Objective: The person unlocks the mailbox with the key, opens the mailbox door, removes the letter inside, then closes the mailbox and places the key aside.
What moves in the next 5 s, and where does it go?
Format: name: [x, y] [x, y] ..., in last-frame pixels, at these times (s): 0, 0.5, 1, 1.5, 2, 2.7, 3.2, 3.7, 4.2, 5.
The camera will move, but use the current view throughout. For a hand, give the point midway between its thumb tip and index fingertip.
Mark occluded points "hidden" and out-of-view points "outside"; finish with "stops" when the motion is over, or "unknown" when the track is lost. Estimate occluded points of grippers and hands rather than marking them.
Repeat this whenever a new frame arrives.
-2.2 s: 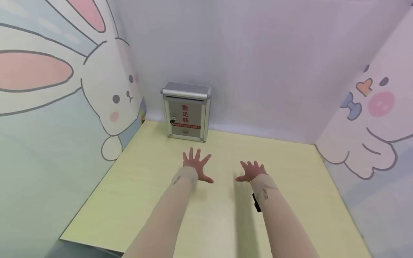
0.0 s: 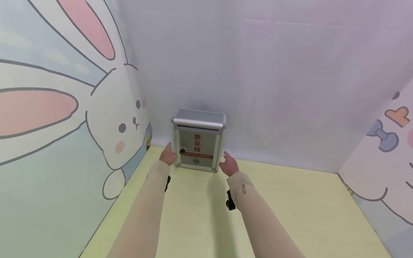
silver metal mailbox: [198, 141] [198, 141] [198, 141] [199, 142] [208, 148] [221, 156] [236, 164] [251, 171] [263, 175] [264, 175]
left hand: [170, 149] [172, 147] [173, 146] [172, 149] [181, 150] [192, 160] [204, 169] [217, 175] [230, 179] [233, 172]
right hand: [224, 158] [222, 155] [222, 153] [223, 154] [235, 160] [249, 167] [263, 176] [278, 183] [292, 188] [245, 192]

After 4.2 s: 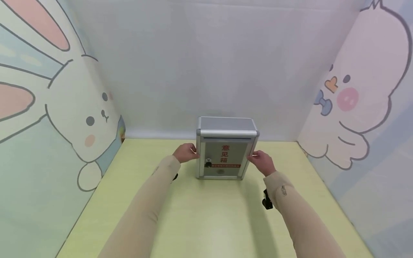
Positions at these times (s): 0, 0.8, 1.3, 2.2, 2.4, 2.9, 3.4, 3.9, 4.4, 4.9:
right hand: [251, 157] [212, 166] [206, 166] [208, 169] [208, 170] [210, 169] [209, 170] [210, 171] [213, 175] [213, 176]

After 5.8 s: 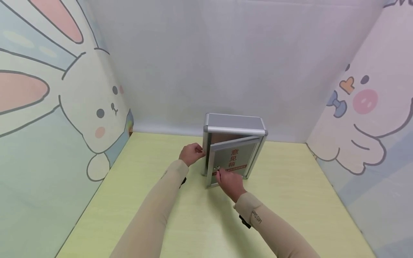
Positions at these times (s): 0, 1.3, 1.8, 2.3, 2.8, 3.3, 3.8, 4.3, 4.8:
small black-headed key: [218, 171] [223, 177] [228, 182] [233, 185] [242, 191] [251, 194] stops
pink envelope: [219, 139] [219, 139] [219, 139] [219, 139] [219, 139] [219, 139] [219, 139] [219, 139] [238, 150]
left hand: [204, 154] [203, 154] [203, 154] [204, 154] [204, 153] [204, 153] [203, 157] [216, 159] [217, 155]
right hand: [221, 177] [227, 183] [233, 187] [239, 191] [249, 197] [257, 200] stops

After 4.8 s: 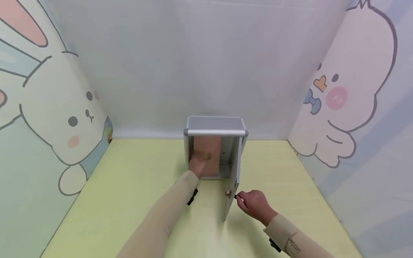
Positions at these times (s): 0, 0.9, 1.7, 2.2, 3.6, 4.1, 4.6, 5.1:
small black-headed key: [236, 196] [237, 196] [236, 196] [236, 196] [231, 195] [231, 195] [231, 194] [225, 192]
pink envelope: [208, 156] [212, 155] [213, 156] [210, 164] [159, 195] [156, 194] [156, 195] [156, 199]
left hand: [201, 158] [204, 154] [206, 153] [206, 154] [149, 186] [140, 191] [148, 178] [185, 155]
right hand: [241, 202] [240, 200] [240, 201] [240, 201] [237, 201] [237, 201] [236, 200] [229, 198]

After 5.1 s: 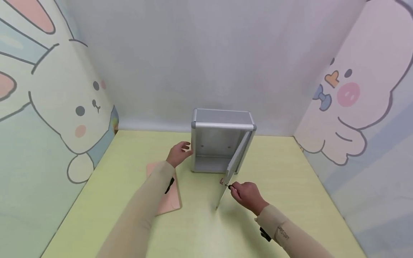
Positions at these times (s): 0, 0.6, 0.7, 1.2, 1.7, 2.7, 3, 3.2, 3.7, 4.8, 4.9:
small black-headed key: [230, 187] [220, 180] [218, 180] [212, 174] [206, 166] [204, 159] stops
right hand: [235, 192] [225, 186] [223, 186] [215, 180] [209, 173] [206, 165] stops

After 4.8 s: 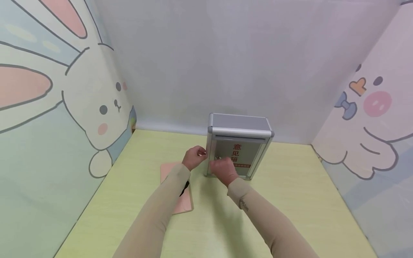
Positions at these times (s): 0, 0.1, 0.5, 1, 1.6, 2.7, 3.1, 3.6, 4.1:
small black-headed key: [217, 160] [216, 162] [218, 162] [218, 162] [218, 163] [217, 163] [220, 171] [227, 188] [228, 190]
right hand: [218, 166] [218, 165] [218, 167] [217, 168] [218, 168] [217, 169] [220, 177] [231, 196] [230, 199]

